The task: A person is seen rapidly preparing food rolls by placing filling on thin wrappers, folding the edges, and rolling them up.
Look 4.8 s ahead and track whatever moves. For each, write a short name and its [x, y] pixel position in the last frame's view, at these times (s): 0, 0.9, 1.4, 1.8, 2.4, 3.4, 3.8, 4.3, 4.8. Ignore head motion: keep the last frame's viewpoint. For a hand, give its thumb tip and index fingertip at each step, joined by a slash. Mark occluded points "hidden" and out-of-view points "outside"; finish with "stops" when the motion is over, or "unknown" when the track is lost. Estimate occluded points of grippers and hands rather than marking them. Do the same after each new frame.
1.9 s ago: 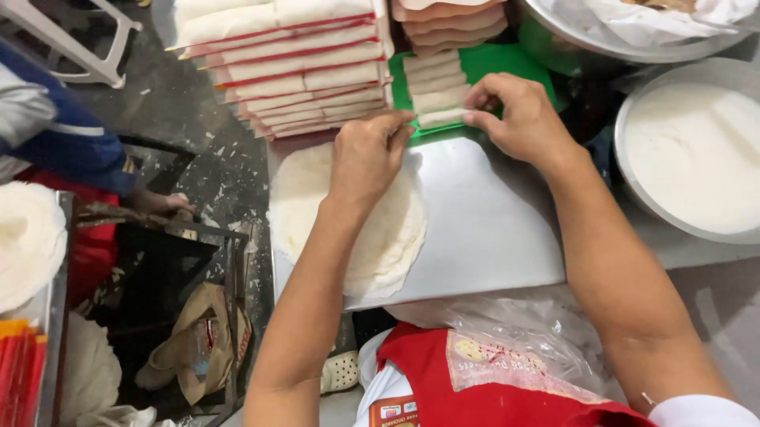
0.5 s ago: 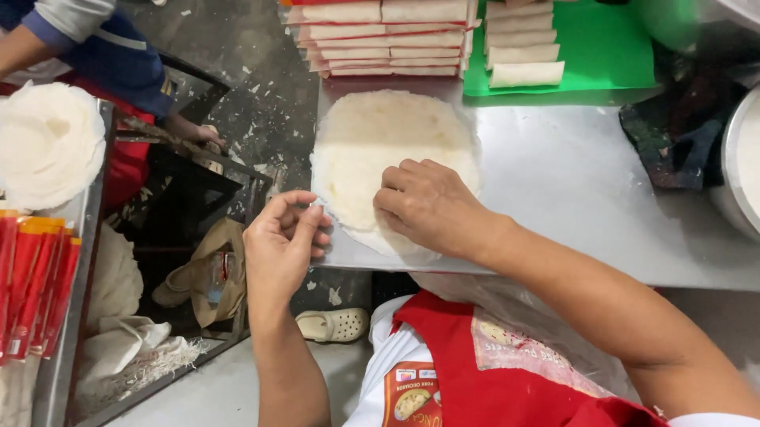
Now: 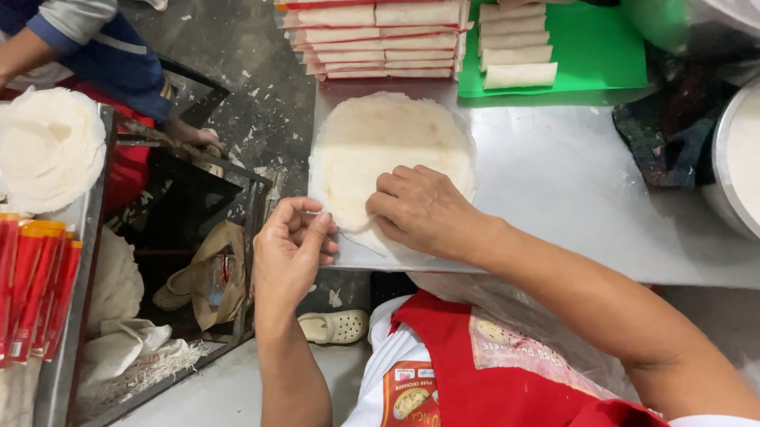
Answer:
thin round wrapper: [392, 166] [496, 165] [501, 160] [456, 174] [447, 202] [355, 163] [285, 237] [542, 180] [537, 193]
thin round wrapper: hidden hidden hidden [499, 172] [516, 206] [652, 96] [399, 171] stops
left hand: [325, 214]/[323, 210] [427, 217]/[401, 157] [426, 207]/[411, 155] [416, 188]/[396, 131] [444, 175]/[449, 164] [345, 144]/[349, 145] [261, 241]/[258, 224] [470, 193]/[466, 136] [537, 298]/[533, 256]
right hand: [379, 214]/[383, 211] [472, 199]/[467, 188] [485, 189]/[480, 173] [497, 195]/[488, 184] [532, 180]/[529, 145] [697, 129]/[724, 113] [399, 251]/[379, 222] [604, 192]/[603, 140] [728, 206]/outside

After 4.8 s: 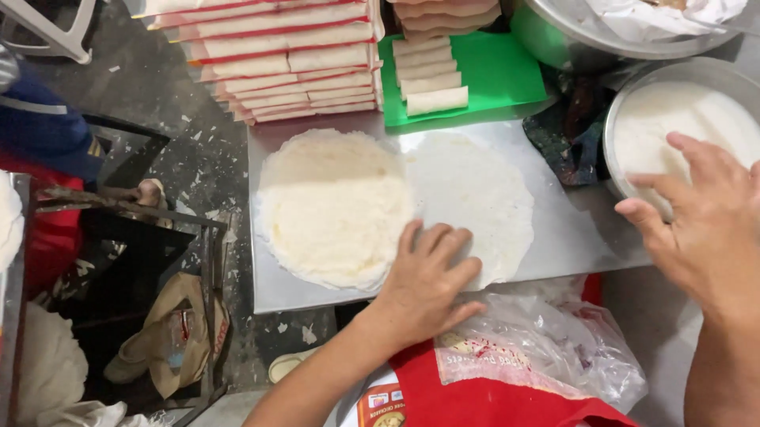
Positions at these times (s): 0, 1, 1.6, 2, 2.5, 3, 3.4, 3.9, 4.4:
thin round wrapper: [465, 208] [469, 227] [478, 230] stops
metal fork: [712, 24] [712, 24] outside outside outside outside [610, 151] [553, 255] [525, 261]
left hand: [480, 307]/[467, 269] [448, 275]/[451, 289] [448, 280]/[452, 293] [445, 281]/[449, 297] [445, 281]/[450, 296] [446, 280]/[453, 295] [447, 271]/[453, 285] [445, 271]/[447, 282] [443, 274]/[444, 284]
right hand: [619, 199]/[640, 172] [447, 213]/[456, 152] [648, 71]/[641, 63] outside outside outside [678, 170]/[644, 158] [619, 277]/[571, 252] [590, 275]/[548, 257]

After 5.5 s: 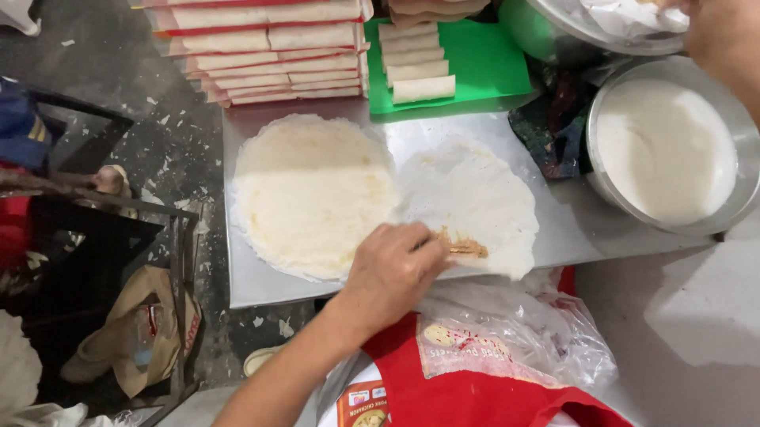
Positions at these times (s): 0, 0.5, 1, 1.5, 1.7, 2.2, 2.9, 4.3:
thin round wrapper: [465, 208] [458, 190] [461, 197] [464, 192] [458, 192] [443, 191] [454, 184] [450, 176]
left hand: [452, 252]/[427, 260] [452, 231]/[450, 218] [450, 226]/[446, 228] [434, 213]/[468, 210] [439, 216]/[470, 213] [398, 224]/[410, 225] [445, 207]/[441, 213] [430, 185]/[436, 175]
right hand: [696, 13]/[689, 18] [462, 238]/[458, 225] [465, 231]/[463, 234] [511, 224]/[509, 209] [497, 213]/[487, 205] [476, 228]/[446, 217] [462, 219]/[465, 211] [476, 180]/[477, 184]

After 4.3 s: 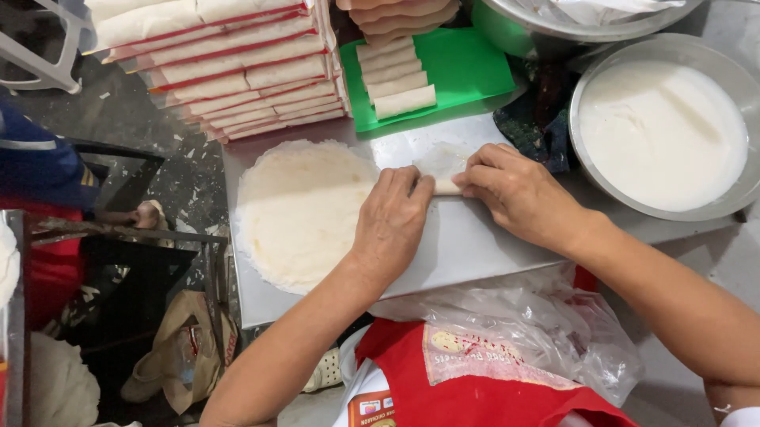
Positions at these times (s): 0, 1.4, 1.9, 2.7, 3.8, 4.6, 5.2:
finished spring roll: [405, 102] [405, 102] [405, 102] [432, 143] [433, 155] [419, 144] [376, 85]
thin round wrapper: [444, 181] [445, 150] [448, 145] [513, 120] [436, 173] [428, 158] [370, 104]
green plastic tray: [430, 78] [430, 78] [430, 78] [448, 109] [463, 134] [452, 123] [423, 65]
left hand: [420, 194]/[424, 184] [422, 159]/[426, 148] [428, 136]/[430, 129] [423, 166]/[420, 169] [428, 160]/[438, 120] [421, 160]/[422, 114] [458, 116]/[469, 54]
right hand: [461, 186]/[463, 189] [464, 150]/[456, 143] [455, 158]/[451, 140] [494, 144]/[500, 121] [451, 174]/[454, 163] [443, 154]/[439, 139] [429, 97]/[418, 82]

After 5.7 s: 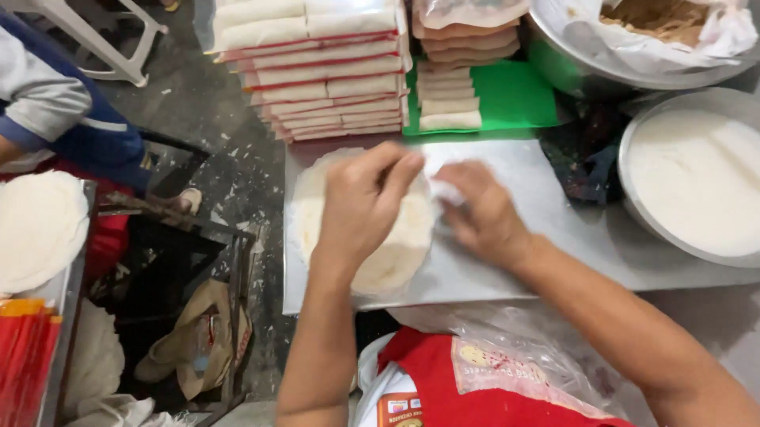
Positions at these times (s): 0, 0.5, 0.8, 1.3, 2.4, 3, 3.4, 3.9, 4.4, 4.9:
thin round wrapper: [368, 222] [359, 214] [378, 224] [454, 213] [459, 209] [469, 207] [463, 238] [467, 240] [463, 232] [609, 201]
thin round wrapper: hidden hidden hidden hidden hidden hidden hidden hidden [421, 241] [373, 213]
left hand: [420, 158]/[419, 171] [307, 257]/[312, 264] [334, 247]/[337, 216] [389, 230]/[387, 202] [411, 253]/[390, 196] [428, 245]/[413, 184] [436, 241]/[418, 197] [439, 232]/[454, 224] [417, 202]/[416, 196] [319, 189]/[323, 185]
right hand: [438, 200]/[430, 182] [382, 249]/[381, 251] [415, 273]/[402, 280] [475, 261]/[468, 265] [444, 238]/[435, 226] [434, 251]/[436, 216] [456, 233]/[438, 229] [458, 245]/[454, 205] [486, 203]/[479, 205] [657, 182]/[655, 177]

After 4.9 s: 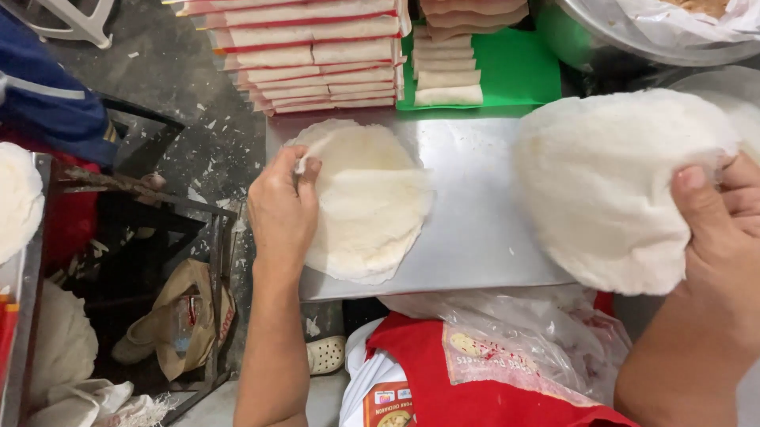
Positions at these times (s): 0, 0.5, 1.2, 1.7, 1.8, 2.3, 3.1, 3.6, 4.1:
thin round wrapper: [620, 190] [515, 227] [506, 190] [501, 200] [500, 203] [500, 207] [493, 204] stops
left hand: [304, 169]/[308, 165] [345, 191]/[344, 177] [433, 256]/[438, 245] [455, 258]/[438, 231] [453, 256]/[437, 231] [457, 259]/[452, 234] [465, 263]/[453, 220] [464, 266]/[460, 216] [453, 259]/[454, 218]
right hand: [677, 171]/[673, 165] [511, 256]/[505, 249] [478, 276]/[475, 243] [476, 283]/[474, 279] [473, 287]/[470, 283] [469, 245]/[467, 235] [486, 257]/[479, 241] [480, 254]/[477, 241] [488, 248]/[482, 232]

